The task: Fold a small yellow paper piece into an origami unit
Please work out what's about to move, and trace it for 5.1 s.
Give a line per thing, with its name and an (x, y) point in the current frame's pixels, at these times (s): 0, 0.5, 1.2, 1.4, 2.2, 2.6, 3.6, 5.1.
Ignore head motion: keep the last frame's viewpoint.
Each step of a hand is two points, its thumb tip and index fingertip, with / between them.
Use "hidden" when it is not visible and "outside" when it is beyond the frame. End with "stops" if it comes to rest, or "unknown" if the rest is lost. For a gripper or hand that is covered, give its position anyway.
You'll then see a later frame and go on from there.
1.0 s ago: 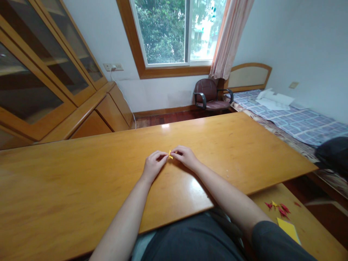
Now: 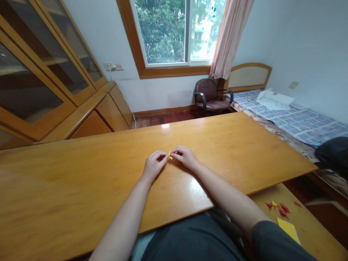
small yellow origami piece: (170, 155) (170, 155) (170, 155) (169, 155) (163, 150) (167, 152) (170, 151) (160, 147)
left hand: (168, 156)/(168, 158) (167, 156)/(168, 158) (168, 156)/(168, 158) (167, 156)/(168, 157) (161, 152)/(161, 152) (164, 154)/(165, 155) (165, 154)/(164, 152) (158, 149)/(158, 150)
right hand: (171, 155)/(170, 155) (171, 154)/(171, 156) (171, 155)/(171, 156) (171, 155)/(170, 153) (175, 148)/(173, 148) stops

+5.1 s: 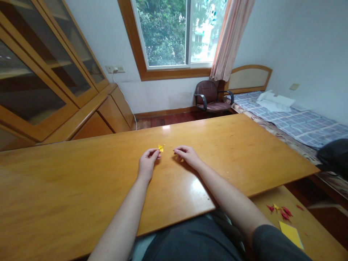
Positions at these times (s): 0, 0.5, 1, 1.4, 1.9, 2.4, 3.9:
small yellow origami piece: (161, 149) (158, 148) (170, 155) stops
left hand: (159, 151)/(158, 151) (156, 150)/(155, 151) (167, 156)/(167, 157) (166, 157)/(166, 152) (168, 158)/(169, 156) stops

